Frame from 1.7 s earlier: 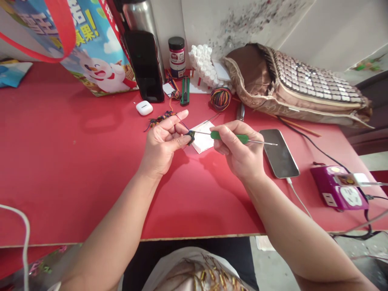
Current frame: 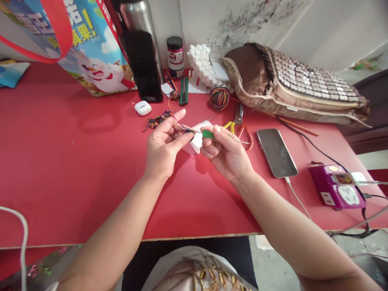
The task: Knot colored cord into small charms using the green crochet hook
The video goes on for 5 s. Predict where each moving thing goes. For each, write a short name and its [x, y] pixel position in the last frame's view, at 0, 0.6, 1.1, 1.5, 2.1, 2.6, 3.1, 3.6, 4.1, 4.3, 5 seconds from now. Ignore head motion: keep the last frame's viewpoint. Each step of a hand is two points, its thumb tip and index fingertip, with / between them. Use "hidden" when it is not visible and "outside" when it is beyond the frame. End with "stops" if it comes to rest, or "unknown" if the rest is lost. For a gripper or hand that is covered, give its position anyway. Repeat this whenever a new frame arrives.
green crochet hook: [215, 136] [215, 135] [216, 134] [212, 143] [223, 138] [222, 138] [230, 138] [236, 137] [236, 138] [236, 139] [230, 146]
dark multicolored cord charm: [190, 133] [193, 132] [193, 133] [196, 135] [200, 141] [200, 143] [201, 150] [200, 150] [200, 150] [200, 150] [197, 148]
left hand: [196, 133]/[187, 113] [200, 138]/[190, 115] [201, 137]/[190, 119] [205, 138]/[193, 120] [205, 147]/[201, 121] [207, 148]/[201, 121] [205, 154]/[207, 129] [205, 152]/[208, 125] [206, 154]/[209, 126] [206, 153]/[209, 128] [204, 150]/[207, 128]
right hand: [212, 124]/[203, 131] [213, 124]/[201, 127] [212, 125]/[201, 128] [205, 138]/[197, 132] [222, 111]/[217, 137] [222, 110]/[215, 138] [229, 106]/[218, 140] [233, 107]/[225, 137] [230, 108]/[223, 138] [230, 109]/[223, 139] [221, 122]/[208, 150]

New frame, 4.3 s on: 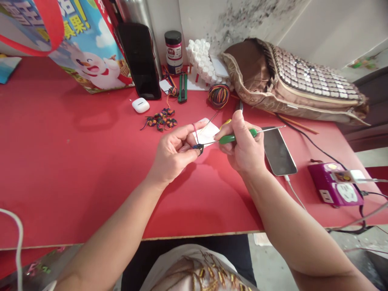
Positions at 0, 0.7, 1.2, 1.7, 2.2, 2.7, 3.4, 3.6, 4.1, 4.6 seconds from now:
green crochet hook: [237, 137] [231, 145] [235, 136] [235, 137] [235, 138] [238, 137] [237, 137] [237, 140] [231, 134] [221, 134]
dark multicolored cord charm: [199, 149] [197, 146] [197, 141] [198, 140] [197, 142] [200, 150] [199, 147] [198, 150] [200, 147] [195, 135]
left hand: [206, 152]/[209, 125] [204, 148]/[206, 126] [205, 142]/[200, 119] [203, 142]/[200, 125] [201, 142]/[200, 120] [204, 152]/[214, 129] [202, 152]/[217, 129] [201, 154]/[221, 137] [202, 148]/[211, 124] [200, 135]/[196, 115]
right hand: [231, 106]/[223, 136] [222, 120]/[208, 148] [233, 110]/[214, 134] [234, 110]/[214, 135] [233, 112]/[213, 137] [233, 105]/[214, 134] [224, 109]/[217, 139] [223, 112]/[217, 142] [225, 102]/[216, 134] [215, 115]/[207, 130]

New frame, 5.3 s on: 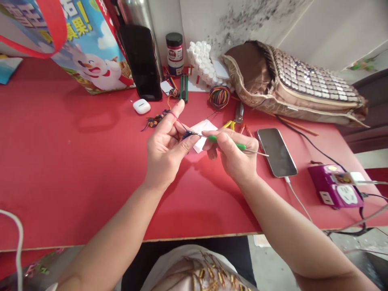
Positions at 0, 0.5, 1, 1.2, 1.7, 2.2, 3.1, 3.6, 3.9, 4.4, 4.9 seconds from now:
green crochet hook: [227, 142] [222, 145] [249, 161] [231, 151] [234, 146] [238, 149] [240, 151] [243, 150] [249, 157] [251, 151] [246, 152]
dark multicolored cord charm: [190, 135] [193, 139] [215, 144] [203, 135] [207, 137] [208, 140] [210, 144] [209, 144] [213, 149] [218, 146] [211, 145]
left hand: [202, 134]/[189, 105] [204, 138]/[192, 110] [222, 140]/[211, 115] [208, 132]/[200, 113] [217, 142]/[199, 105] [215, 142]/[194, 99] [213, 144]/[207, 128] [211, 143]/[205, 122] [218, 147]/[205, 123] [221, 146]/[209, 124] [217, 144]/[208, 123]
right hand: [216, 136]/[205, 134] [215, 135]/[202, 138] [229, 148]/[218, 142] [214, 142]/[203, 136] [224, 133]/[212, 139] [236, 130]/[213, 143] [229, 140]/[218, 146] [235, 140]/[222, 142] [244, 150]/[227, 146] [244, 137]/[229, 140] [237, 138]/[222, 140]

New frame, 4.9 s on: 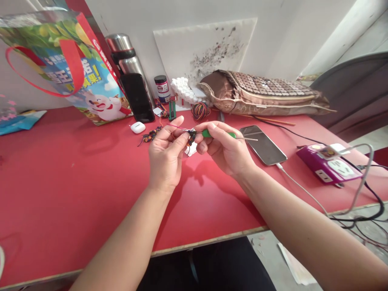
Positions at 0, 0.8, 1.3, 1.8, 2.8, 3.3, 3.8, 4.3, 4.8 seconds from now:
left hand: [194, 133]/[185, 120] [190, 129]/[178, 124] [189, 129]/[179, 123] [188, 129]/[178, 123] [195, 133]/[184, 126] [200, 138]/[187, 125] [194, 134]/[187, 124] [194, 134]/[183, 126] [191, 132]/[184, 123]
right hand: [206, 123]/[198, 130] [208, 125]/[199, 130] [208, 126]/[198, 130] [206, 126]/[199, 133] [210, 123]/[200, 127] [212, 121]/[203, 125] [217, 106]/[199, 125] [204, 122]/[205, 135] [208, 114]/[204, 130]

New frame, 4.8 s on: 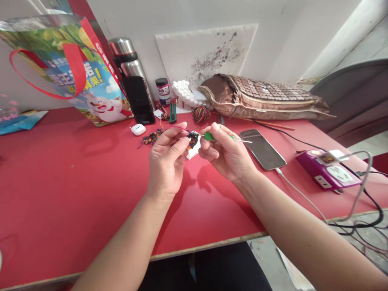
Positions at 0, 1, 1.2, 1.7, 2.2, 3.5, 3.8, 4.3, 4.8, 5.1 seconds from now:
green crochet hook: [218, 138] [218, 139] [219, 138] [218, 142] [218, 140] [214, 139] [211, 141] [209, 136] [206, 137] [206, 137]
left hand: [191, 137]/[184, 128] [196, 139]/[186, 138] [194, 136]/[184, 139] [195, 140]/[186, 142] [197, 139]/[194, 134] [199, 136]/[189, 138] [195, 138]/[185, 139] [197, 135]/[186, 138] [194, 137]/[189, 126] [191, 136]/[182, 121]
right hand: [208, 120]/[204, 134] [207, 119]/[204, 136] [207, 121]/[205, 136] [208, 125]/[205, 141] [208, 123]/[204, 137] [207, 132]/[204, 131] [207, 140]/[203, 142] [209, 127]/[200, 126] [206, 129]/[198, 128] [205, 129]/[197, 127]

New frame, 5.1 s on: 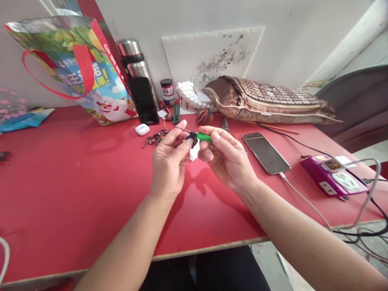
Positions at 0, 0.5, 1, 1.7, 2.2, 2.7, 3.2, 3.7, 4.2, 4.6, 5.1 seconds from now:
green crochet hook: [211, 140] [214, 137] [213, 142] [210, 140] [214, 144] [218, 146] [221, 145] [220, 142] [219, 142] [211, 144] [220, 147]
dark multicolored cord charm: [192, 138] [194, 136] [192, 139] [191, 140] [185, 144] [188, 150] [186, 150] [187, 141] [189, 140] [189, 140] [194, 143]
left hand: [197, 138]/[187, 123] [197, 138]/[185, 123] [199, 138]/[185, 118] [194, 141]/[185, 120] [187, 144]/[188, 119] [190, 145]/[194, 121] [195, 152]/[196, 121] [194, 143]/[187, 119] [196, 141]/[182, 119] [195, 139]/[182, 123] [203, 145]/[187, 123]
right hand: [211, 132]/[203, 130] [213, 128]/[205, 127] [210, 134]/[203, 132] [209, 128]/[200, 131] [208, 136]/[205, 138] [213, 139]/[210, 142] [217, 137]/[214, 141] [214, 132]/[211, 136] [210, 137]/[207, 136] [206, 136]/[199, 135] [207, 139]/[201, 141]

